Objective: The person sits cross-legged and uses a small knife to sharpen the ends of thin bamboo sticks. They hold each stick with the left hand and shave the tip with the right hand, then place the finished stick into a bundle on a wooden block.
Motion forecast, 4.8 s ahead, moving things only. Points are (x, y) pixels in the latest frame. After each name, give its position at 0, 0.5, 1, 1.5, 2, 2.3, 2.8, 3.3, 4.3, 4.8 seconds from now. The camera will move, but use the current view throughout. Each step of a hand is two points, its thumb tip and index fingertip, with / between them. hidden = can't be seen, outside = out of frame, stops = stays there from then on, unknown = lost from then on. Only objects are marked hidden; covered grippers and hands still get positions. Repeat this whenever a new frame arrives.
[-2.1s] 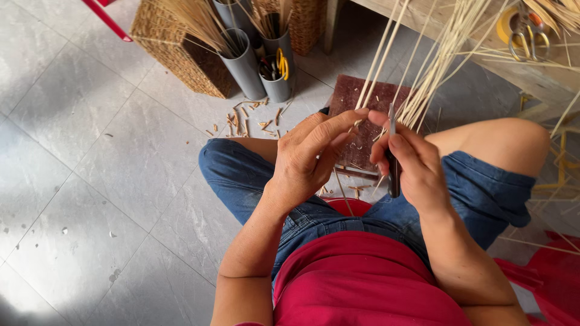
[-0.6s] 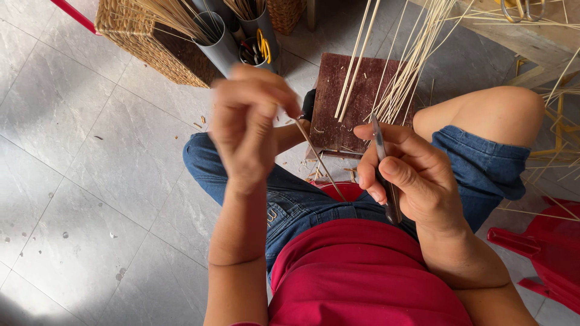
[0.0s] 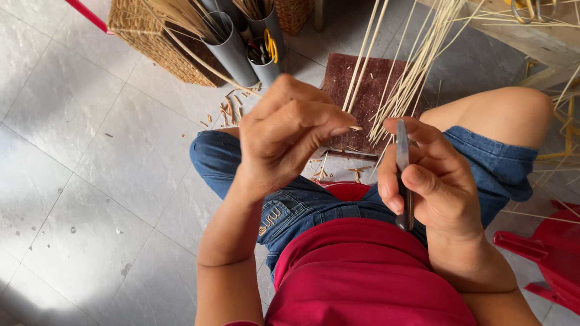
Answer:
small knife with black handle: (404, 177) (386, 197) (385, 214) (380, 212) (382, 213) (376, 207) (378, 212) (378, 210) stops
thin flexible bamboo strip: (245, 90) (234, 104) (241, 112) (265, 118) (265, 121) (261, 121) (269, 121) (268, 122) (265, 123) (258, 124)
left hand: (347, 127)/(344, 120) (349, 161)/(351, 149) (346, 188)/(350, 176) (339, 182)/(342, 178) (340, 185)/(341, 179) (342, 180)/(341, 172) (340, 186)/(340, 178) (340, 183)/(341, 177) stops
right hand: (416, 172)/(391, 122) (392, 195)/(365, 157) (397, 211)/(360, 183) (391, 208)/(355, 180) (392, 209)/(354, 181) (380, 202)/(352, 173) (387, 207)/(352, 177) (385, 205)/(353, 180) (385, 206)/(354, 181) (381, 202)/(354, 178)

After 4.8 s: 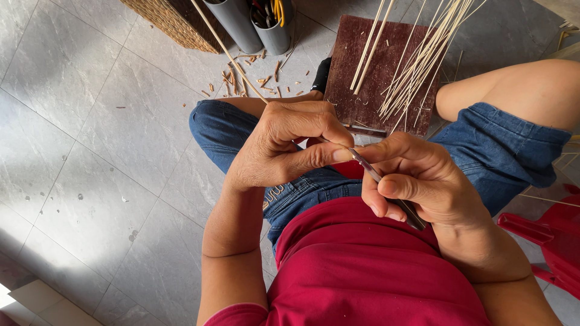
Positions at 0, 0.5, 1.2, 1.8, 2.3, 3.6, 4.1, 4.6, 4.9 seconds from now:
small knife with black handle: (387, 188) (386, 181) (398, 186) hidden hidden (535, 95) (385, 147) (417, 114) (427, 106)
thin flexible bamboo strip: (260, 95) (257, 97) (245, 107) (262, 153) (270, 154) (318, 107) (330, 116) (319, 93) (324, 87)
left hand: (350, 159)/(346, 152) (362, 159)/(358, 150) (358, 157)/(359, 144) (339, 303)/(346, 304) (342, 317)/(339, 310) (314, 115)/(313, 106) (324, 122)/(324, 113) (315, 98)/(315, 95) (320, 92)/(320, 89)
right hand: (388, 183)/(361, 157) (389, 173)/(369, 150) (397, 173)/(374, 151) (422, 317)/(429, 307) (431, 287)/(434, 299) (563, 84)/(551, 46) (382, 133)/(362, 111) (421, 98)/(403, 77) (430, 87)/(413, 65)

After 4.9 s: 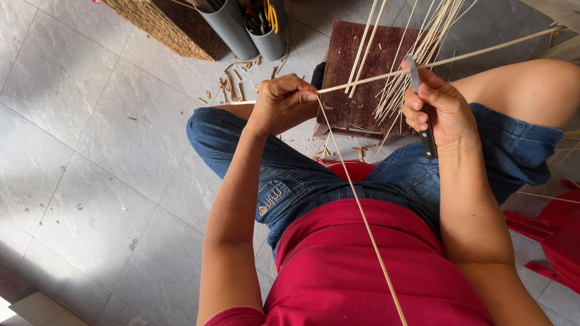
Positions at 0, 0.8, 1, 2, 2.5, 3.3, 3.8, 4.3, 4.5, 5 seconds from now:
small knife with black handle: (421, 107) (379, 121) (383, 116) (385, 112) (371, 118) (368, 121) (371, 118) (360, 133) (356, 132) (354, 135)
thin flexible bamboo strip: (319, 91) (328, 94) (326, 92) (330, 92) (334, 94) (331, 98) (332, 99) (354, 78) (349, 78) (340, 74)
left hand: (315, 96)/(315, 93) (318, 94)/(322, 93) (322, 92)/(326, 91) (327, 93)/(331, 91) (330, 95)/(333, 93) (330, 96)/(332, 95) (331, 97)/(335, 96) (335, 107)/(335, 89) (341, 93)/(341, 91) (346, 73)/(344, 77)
right hand: (423, 88)/(406, 67) (376, 101)/(358, 87) (379, 98)/(362, 84) (375, 91)/(359, 77) (360, 103)/(344, 89) (353, 106)/(338, 90) (353, 101)/(338, 87) (339, 114)/(328, 106) (340, 115)/(328, 105) (336, 122)/(330, 108)

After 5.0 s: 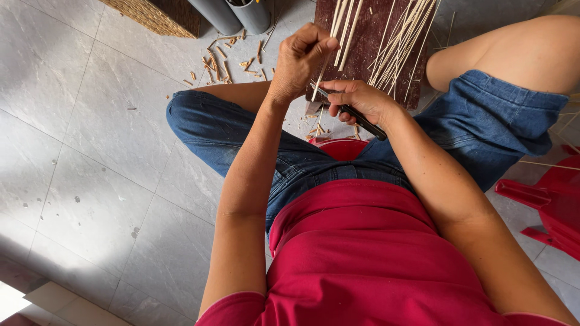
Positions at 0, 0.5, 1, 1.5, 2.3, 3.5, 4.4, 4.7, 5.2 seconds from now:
small knife with black handle: (348, 110) (351, 105) (361, 84) (342, 66) (408, 39) (383, 95) (395, 143) (394, 147) (392, 148)
thin flexible bamboo strip: (330, 45) (288, 13) (294, 41) (322, 26) (304, 4) (380, 25) (365, 99) stops
left hand: (335, 43)/(334, 49) (288, 4)/(293, 12) (306, 59)/(307, 58) (327, 87)/(326, 81) (310, 95)/(310, 80) (316, 95)/(319, 78) (365, 111)/(367, 81) (366, 117)/(366, 83) (366, 117)/(368, 85)
right hand: (329, 98)/(322, 83) (332, 79)/(322, 78) (347, 72)/(349, 59) (327, 62)/(331, 64) outside (352, 84)/(357, 88) (412, 116)/(380, 77) (407, 121)/(381, 85) (404, 123)/(378, 87)

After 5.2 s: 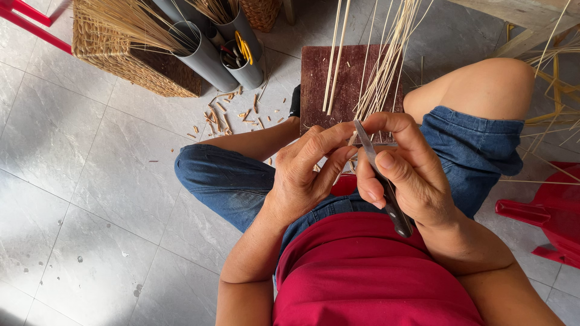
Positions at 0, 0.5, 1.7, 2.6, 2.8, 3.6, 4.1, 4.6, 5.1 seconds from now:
small knife with black handle: (382, 178) (376, 185) (375, 184) (383, 179) (380, 180) (375, 192) (351, 193) (362, 160) (351, 166)
thin flexible bamboo strip: (352, 139) (347, 142) (346, 145) (353, 142) (351, 144) (343, 145) (300, 121) (337, 78) (329, 87)
left hand: (356, 152)/(353, 125) (353, 147)/(344, 132) (350, 148)/(344, 138) (353, 151)/(346, 140) (349, 148)/(346, 141) (338, 143)/(333, 137) (294, 85)/(276, 74) (330, 99)/(329, 98) (324, 69)/(314, 48)
right hand: (388, 155)/(362, 127) (380, 162)/(355, 136) (370, 158)/(352, 138) (377, 152)/(358, 133) (378, 155)/(357, 136) (352, 155)/(339, 142) (315, 163)/(311, 162) (337, 126)/(330, 126) (326, 143)/(321, 144)

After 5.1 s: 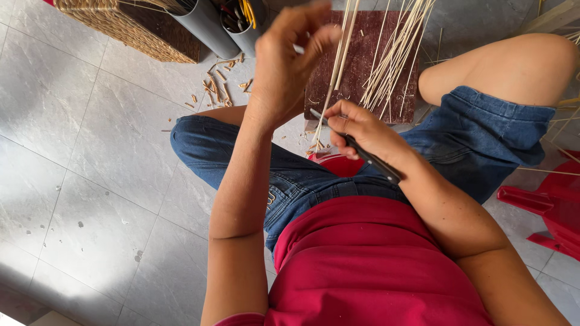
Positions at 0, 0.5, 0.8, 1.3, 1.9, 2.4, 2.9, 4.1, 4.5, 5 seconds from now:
small knife with black handle: (355, 146) (360, 142) (355, 155) (369, 132) (371, 114) (386, 90) (409, 69) (347, 159) (360, 139) (374, 127)
thin flexible bamboo strip: (338, 59) (336, 63) (319, 55) (302, 59) (372, 29) (406, 25) (413, 22) hidden hidden hidden
wide flat bamboo strip: (348, 44) (348, 44) (348, 44) (348, 44) (348, 44) (348, 44) outside outside outside (321, 69)
left hand: (335, 37)/(325, 12) (342, 55)/(340, 56) (323, 16)/(318, 25) (293, 8)/outside (367, 55)/outside (332, 99)/(334, 79) (327, 107)/(328, 97) (326, 96)/(322, 97) (331, 97)/(333, 90) (328, 174)/(334, 163)
right hand: (331, 120)/(326, 121) (332, 115)/(327, 117) (330, 137)/(327, 136) (354, 103)/(346, 101) (362, 79)/(359, 80) (385, 46)/(384, 46) (410, 33)/(405, 33) (332, 143)/(321, 143) (354, 131)/(340, 130) (370, 118)/(352, 116)

